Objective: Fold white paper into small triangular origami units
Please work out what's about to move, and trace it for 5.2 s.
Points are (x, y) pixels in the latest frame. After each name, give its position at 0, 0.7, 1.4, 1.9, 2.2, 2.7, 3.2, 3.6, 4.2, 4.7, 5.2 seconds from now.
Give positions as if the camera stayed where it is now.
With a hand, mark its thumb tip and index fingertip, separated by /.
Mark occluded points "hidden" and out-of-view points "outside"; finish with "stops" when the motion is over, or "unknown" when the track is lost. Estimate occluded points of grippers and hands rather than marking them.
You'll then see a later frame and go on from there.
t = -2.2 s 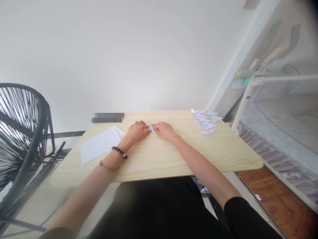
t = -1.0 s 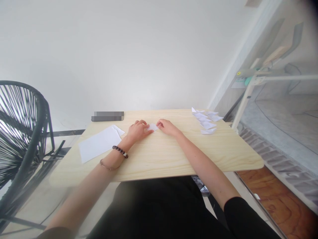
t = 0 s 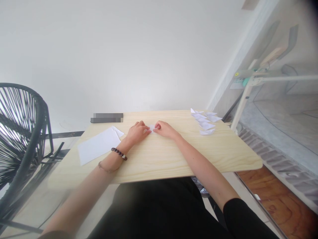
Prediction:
left hand: (151, 131)/(150, 130) (149, 130)/(151, 129) (151, 131)/(151, 129) (149, 126)/(151, 122) (149, 126)/(152, 123) (151, 128)/(152, 128) (150, 128)/(151, 125) (151, 127)/(149, 123) (149, 126)/(151, 126) stops
right hand: (155, 130)/(156, 128) (156, 130)/(154, 127) (155, 127)/(153, 129) (156, 124)/(154, 124) (155, 124)/(154, 123) (154, 127)/(155, 127) stops

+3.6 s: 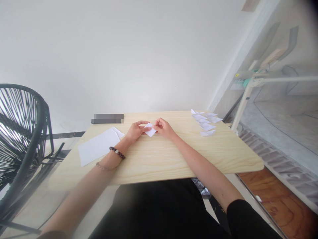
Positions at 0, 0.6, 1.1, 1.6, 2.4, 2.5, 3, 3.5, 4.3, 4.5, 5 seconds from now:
right hand: (154, 127)/(156, 126) (153, 128)/(153, 129) (152, 128)/(154, 129) (153, 127)/(155, 133) (151, 131)/(155, 136) (151, 130)/(155, 135) (154, 125)/(158, 131) (154, 127)/(157, 131) (153, 129)/(156, 134) stops

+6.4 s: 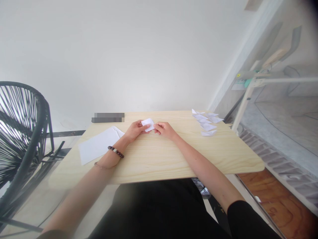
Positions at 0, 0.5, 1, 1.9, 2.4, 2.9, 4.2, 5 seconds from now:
right hand: (155, 126)/(155, 132) (154, 128)/(155, 131) (155, 127)/(156, 131) (154, 127)/(156, 131) (157, 123)/(157, 129) (157, 124)/(157, 125) (156, 126)/(154, 125) (155, 125)/(154, 125)

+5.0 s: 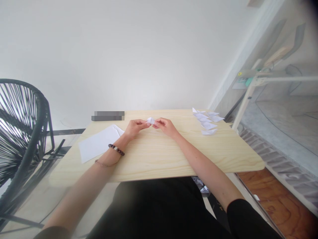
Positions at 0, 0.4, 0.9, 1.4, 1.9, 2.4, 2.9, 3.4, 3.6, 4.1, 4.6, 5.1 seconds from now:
right hand: (156, 124)/(154, 124) (155, 123)/(155, 123) (155, 123)/(155, 125) (154, 122)/(156, 125) (154, 123)/(156, 124) (153, 126)/(155, 129) (153, 127)/(155, 130) (154, 128)/(156, 131) (155, 127)/(157, 131) (155, 124)/(157, 129) (155, 124)/(157, 130) (154, 125)/(152, 123)

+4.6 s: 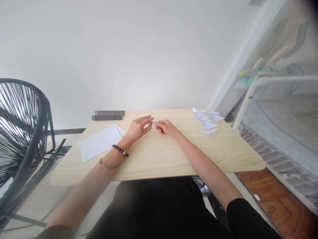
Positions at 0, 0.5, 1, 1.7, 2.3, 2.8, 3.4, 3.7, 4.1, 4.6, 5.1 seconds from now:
right hand: (155, 123)/(158, 130) (154, 124)/(153, 122) (154, 123)/(152, 124) stops

